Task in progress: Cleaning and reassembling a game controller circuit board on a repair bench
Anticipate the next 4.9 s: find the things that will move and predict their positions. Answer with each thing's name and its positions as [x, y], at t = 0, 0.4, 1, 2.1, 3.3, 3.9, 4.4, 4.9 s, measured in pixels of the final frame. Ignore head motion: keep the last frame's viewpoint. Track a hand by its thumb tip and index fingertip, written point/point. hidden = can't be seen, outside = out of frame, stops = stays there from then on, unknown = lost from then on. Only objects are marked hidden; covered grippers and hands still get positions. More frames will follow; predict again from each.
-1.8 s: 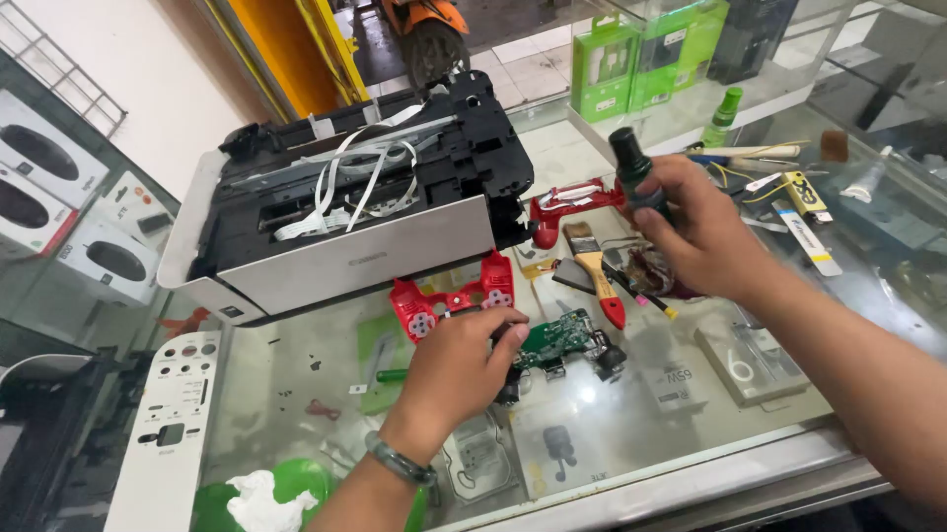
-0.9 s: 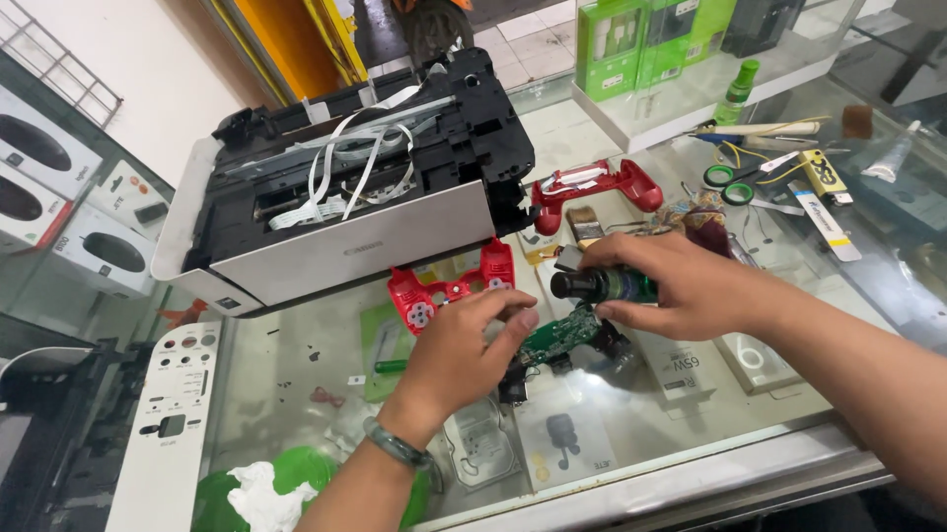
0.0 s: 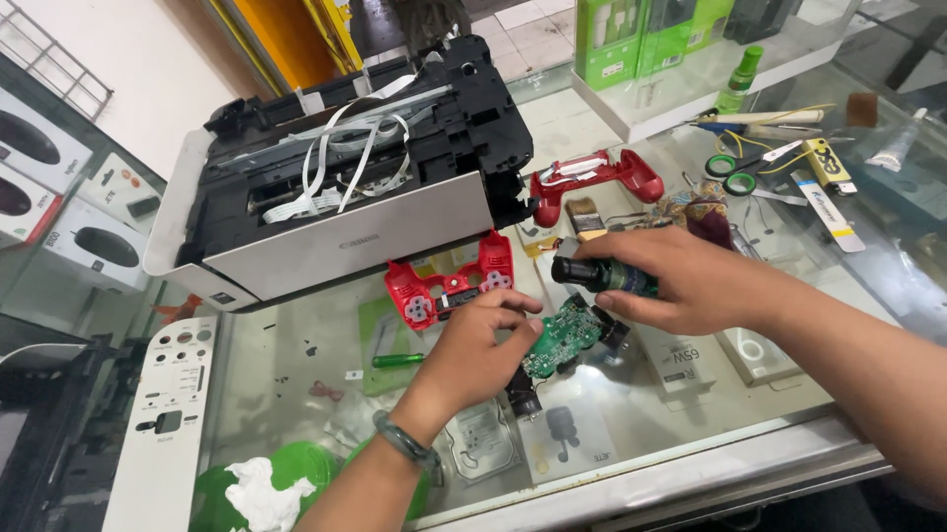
dark green bottle with black cap: [611, 275] [605, 292] [599, 325] [572, 344] [580, 325] [587, 288] [594, 295] [595, 294]
left hand: [535, 328]/[534, 345] [529, 303]/[521, 270] [560, 338]/[550, 302] [535, 345]/[517, 323] [533, 340]/[502, 307] [513, 295]/[506, 281] [529, 318]/[535, 297] [523, 321]/[529, 284]
right hand: [601, 295]/[569, 255] [600, 307]/[564, 270] [596, 347]/[561, 310] [564, 373]/[541, 328] [563, 353]/[549, 303] [576, 324]/[558, 264] [616, 294]/[559, 288] [617, 297]/[556, 298]

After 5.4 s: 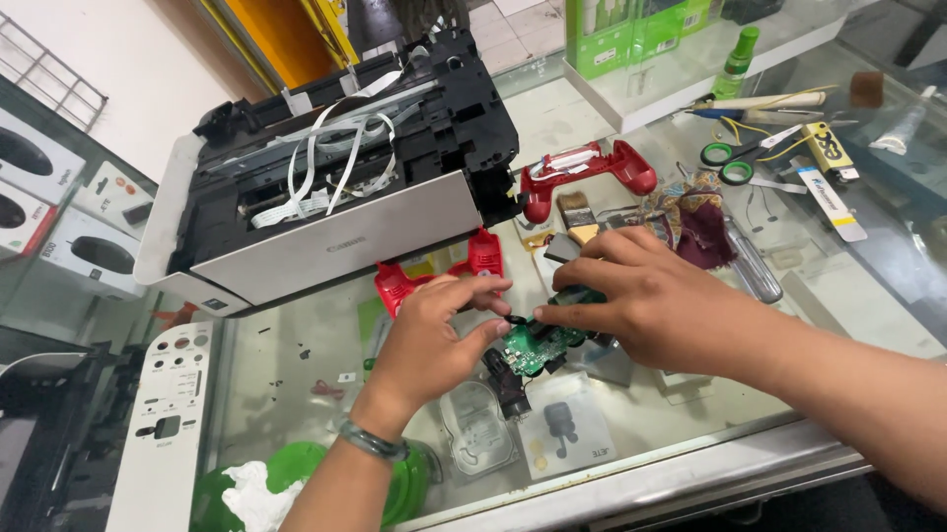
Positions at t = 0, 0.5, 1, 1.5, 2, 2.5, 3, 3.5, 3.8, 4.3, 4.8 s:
dark green bottle with black cap: [571, 301] [575, 304] [589, 281] [570, 298] [613, 237] [705, 112] [694, 117] stops
maroon patterned cloth: [691, 225] [691, 225] [691, 225] [691, 225] [691, 225] [691, 225] [691, 225] [692, 217] [635, 282] [628, 291] [595, 310]
left hand: [509, 326]/[511, 285] [506, 329]/[513, 294] [488, 298]/[501, 261] [534, 325]/[518, 254] [534, 331]/[472, 237] [494, 302]/[486, 248] [488, 299]/[489, 253] [496, 302]/[496, 259] [521, 323]/[515, 263] [544, 384]/[539, 280] [551, 387]/[538, 284]
right hand: [590, 309]/[541, 314] [579, 316]/[541, 320] [589, 306]/[552, 248] [577, 324]/[549, 270] [604, 262]/[588, 174] [692, 133]/[729, 50] [711, 159]/[674, 121] [736, 115]/[756, 149] [591, 261]/[620, 280] [597, 348]/[569, 361] [604, 319]/[587, 321]

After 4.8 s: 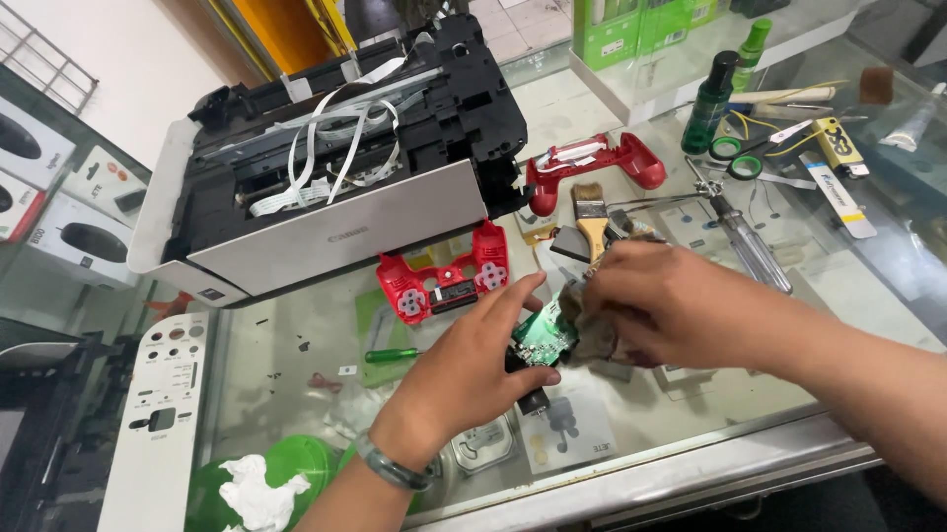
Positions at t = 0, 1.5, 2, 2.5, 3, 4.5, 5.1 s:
green controller circuit board assembly: [547, 334] [536, 349] [537, 348] [570, 327] [545, 341] [547, 336] [545, 321]
maroon patterned cloth: [607, 303] [608, 289] [606, 290] [626, 280] [611, 289] [634, 269] [645, 267]
left hand: [555, 381]/[543, 277] [561, 379]/[537, 266] [556, 373]/[534, 261] [552, 368]/[536, 267] [552, 367]/[536, 278] [526, 357]/[538, 280] [530, 354]/[539, 281]
right hand: [610, 313]/[593, 315] [590, 351]/[549, 329] [622, 314]/[545, 311] [665, 254]/[606, 246] [621, 319]/[565, 322] [617, 350]/[549, 336] [593, 353]/[541, 346]

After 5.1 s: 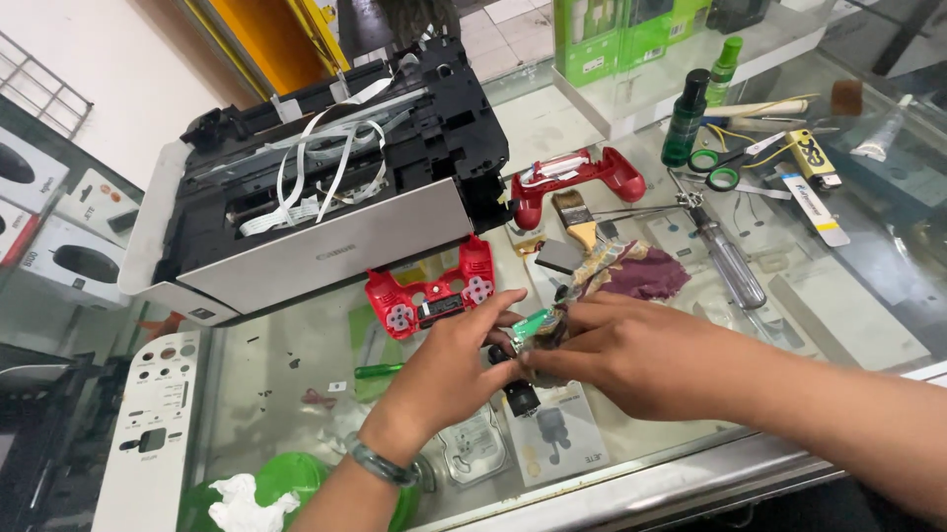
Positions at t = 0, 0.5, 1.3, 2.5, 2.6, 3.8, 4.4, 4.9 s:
green controller circuit board assembly: [533, 334] [530, 334] [532, 331] [536, 338] [546, 335] [533, 342] [526, 361] [531, 351]
maroon patterned cloth: [621, 281] [622, 278] [625, 279] [578, 319] [581, 282] [592, 282] [604, 286] [625, 287]
left hand: [518, 367]/[526, 294] [519, 367]/[530, 296] [527, 368]/[531, 297] [528, 372]/[529, 295] [526, 370]/[527, 298] [516, 327]/[525, 331] [522, 321]/[540, 329] [549, 349]/[560, 339]
right hand: [579, 364]/[528, 359] [585, 364]/[527, 356] [578, 364]/[526, 356] [613, 288]/[556, 298] [633, 266]/[568, 276] [614, 266]/[595, 254] [534, 356]/[536, 338] [543, 357]/[540, 325]

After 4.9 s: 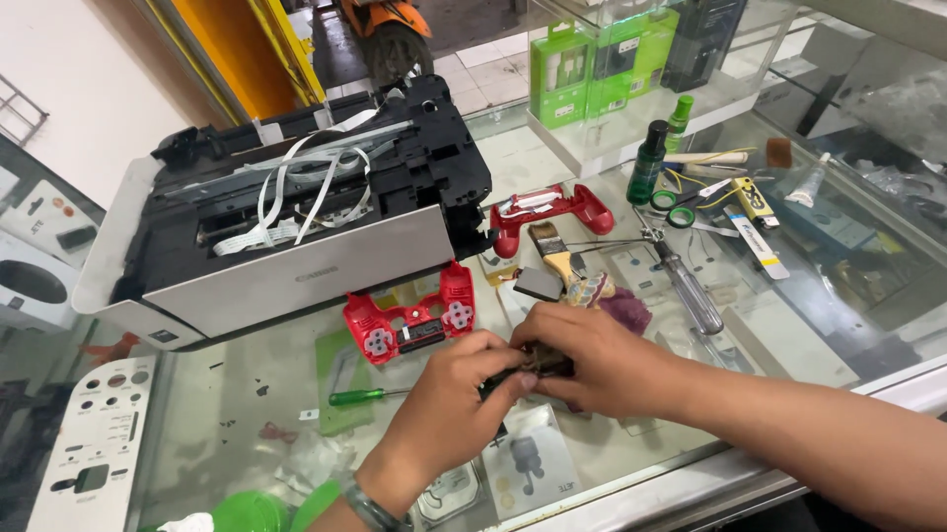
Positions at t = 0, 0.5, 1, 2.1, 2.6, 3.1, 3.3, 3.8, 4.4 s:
green controller circuit board assembly: [511, 377] [518, 364] [515, 363] [518, 364] [518, 358] [515, 363] [511, 366] stops
maroon patterned cloth: [599, 315] [563, 379] [565, 378] [570, 384] [569, 380] [567, 383] [565, 385] [566, 380] [569, 391]
left hand: [529, 375]/[538, 365] [505, 380]/[527, 338] [516, 387]/[514, 329] [518, 384]/[519, 340] [507, 373]/[517, 336] [513, 369]/[516, 350] [509, 373]/[508, 330] [506, 387]/[519, 333] [518, 385]/[520, 335]
right hand: [522, 383]/[519, 351] [547, 370]/[510, 329] [537, 374]/[508, 327] [537, 373]/[531, 357] [543, 363]/[525, 346] [540, 367]/[519, 344] [539, 369]/[520, 346] [539, 376]/[522, 357] [552, 366]/[523, 355]

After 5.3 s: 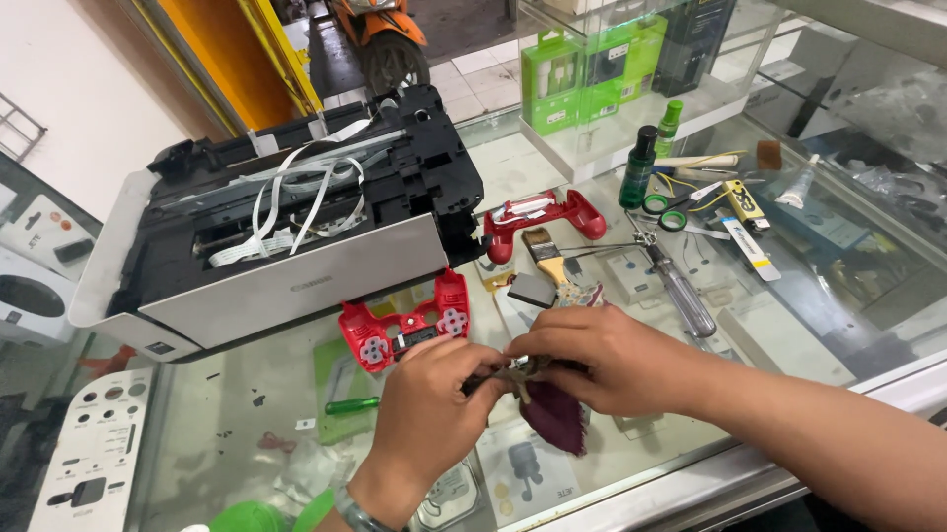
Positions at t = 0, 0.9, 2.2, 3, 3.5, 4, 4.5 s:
left hand: [510, 379]/[504, 372] [507, 386]/[514, 359] [519, 392]/[514, 361] [510, 385]/[515, 359] [522, 397]/[514, 365] [515, 385]/[522, 362] [522, 394]/[517, 362]

